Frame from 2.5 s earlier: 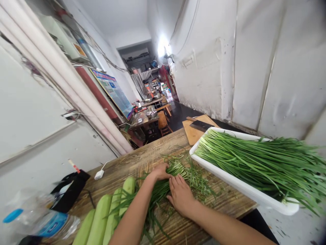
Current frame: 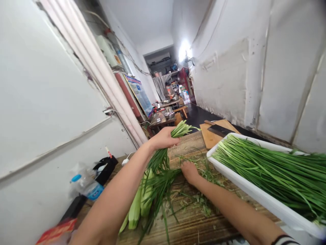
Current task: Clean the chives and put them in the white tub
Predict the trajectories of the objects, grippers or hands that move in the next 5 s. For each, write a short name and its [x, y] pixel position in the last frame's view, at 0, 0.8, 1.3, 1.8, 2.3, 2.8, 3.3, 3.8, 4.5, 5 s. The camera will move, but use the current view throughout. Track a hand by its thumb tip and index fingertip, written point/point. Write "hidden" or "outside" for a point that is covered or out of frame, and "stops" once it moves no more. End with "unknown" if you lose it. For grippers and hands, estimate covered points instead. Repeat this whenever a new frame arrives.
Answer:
bunch of green chives: [162, 150] [181, 185] [189, 179] [178, 175] [153, 154] [168, 193] [169, 204] [163, 206] stops
left hand: [178, 143]/[180, 141] [193, 154]/[192, 161] [185, 154]/[183, 169] [185, 161]/[185, 163] [158, 136]/[160, 136] [182, 183]/[180, 184] [182, 191]/[178, 198] [176, 191]/[175, 200] [178, 191]/[173, 199] [178, 192]/[169, 198]
right hand: [184, 170]/[182, 172] [177, 170]/[181, 177] [183, 162]/[186, 167] [167, 176]/[169, 177] [174, 175]/[182, 183] [183, 164]/[190, 173] [193, 176]/[195, 184] [199, 172]/[199, 167] [186, 186]/[185, 182] [195, 170]/[197, 178]

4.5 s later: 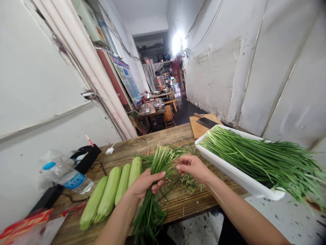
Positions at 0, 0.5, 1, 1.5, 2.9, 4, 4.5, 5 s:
bunch of green chives: [154, 186] [154, 186] [155, 186] [154, 186] [160, 186] [159, 188] [160, 189] [162, 188]
left hand: [168, 173]/[162, 180] [168, 173]/[159, 180] [170, 174]/[160, 181] [167, 175]/[158, 181] [172, 174]/[166, 183] [170, 179]/[161, 187] [173, 180]/[164, 186] [175, 179]/[168, 184]
right hand: [175, 167]/[174, 165] [184, 154]/[186, 161] [186, 162]/[189, 173] [183, 170]/[182, 172] [179, 165]/[181, 169] [195, 149]/[194, 160] [183, 163]/[189, 175] [180, 166]/[182, 167]

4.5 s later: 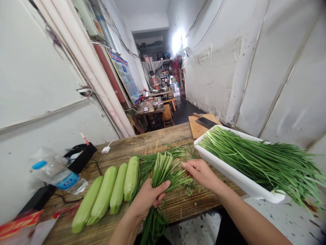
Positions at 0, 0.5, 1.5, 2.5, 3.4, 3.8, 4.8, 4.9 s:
bunch of green chives: [158, 191] [159, 189] [160, 190] [165, 191] [167, 190] [167, 190] [171, 190] [172, 190]
left hand: [171, 181]/[162, 188] [174, 180]/[166, 185] [172, 180]/[164, 185] [178, 181]/[169, 186] [180, 181]/[173, 186] [179, 179]/[173, 187] [187, 183]/[180, 191] [186, 183]/[181, 191]
right hand: [182, 164]/[188, 177] [179, 167]/[180, 168] [177, 168]/[181, 169] [176, 165]/[183, 169] [177, 171]/[180, 171] [181, 177]/[182, 175] [188, 172]/[191, 180] [187, 169]/[193, 177]

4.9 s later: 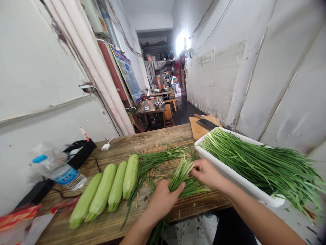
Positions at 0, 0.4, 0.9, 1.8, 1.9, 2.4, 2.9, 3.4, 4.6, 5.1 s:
left hand: [186, 183]/[180, 192] [188, 182]/[180, 189] [186, 181]/[179, 184] [187, 182]/[177, 189] [188, 182]/[179, 188] [183, 181]/[173, 187] [182, 181]/[173, 186] [183, 183]/[174, 186] [181, 181]/[172, 190] [181, 183]/[173, 195]
right hand: [187, 169]/[193, 178] [187, 176]/[191, 176] [185, 174]/[186, 179] [189, 178]/[189, 176] [187, 177]/[189, 176] [197, 154]/[198, 170] [190, 161]/[189, 167] [188, 159]/[187, 171] [203, 148]/[209, 163] [189, 177]/[186, 179]

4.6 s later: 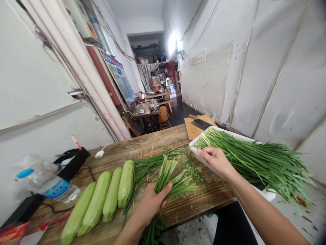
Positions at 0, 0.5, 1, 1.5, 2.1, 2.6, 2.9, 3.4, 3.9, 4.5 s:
left hand: [176, 183]/[168, 193] [176, 185]/[168, 199] [179, 186]/[170, 195] [178, 184]/[170, 190] [180, 184]/[171, 194] [175, 187]/[167, 199] [176, 188]/[167, 200] [176, 187]/[167, 195] [177, 182]/[170, 194] [177, 184]/[170, 196]
right hand: [196, 149]/[203, 163] [184, 179]/[181, 180] [182, 178]/[191, 182] [186, 173]/[188, 174] [192, 155]/[197, 168] [192, 165]/[197, 173] [186, 167]/[192, 178] [178, 171]/[186, 175] [186, 165]/[191, 177] [188, 160]/[196, 172]

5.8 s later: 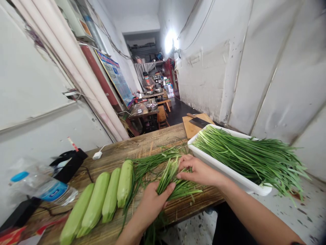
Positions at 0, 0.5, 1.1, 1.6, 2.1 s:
bunch of green chives: [164, 191] [159, 195] [145, 196] [153, 192] [154, 188]
left hand: [176, 183]/[171, 194] [171, 187]/[165, 195] [156, 186]/[152, 195] [165, 182]/[159, 191] [167, 175]/[163, 185]
right hand: [177, 176]/[180, 177] [181, 163]/[182, 171] [193, 129]/[195, 136] [164, 166]/[164, 160] [175, 161]/[171, 156]

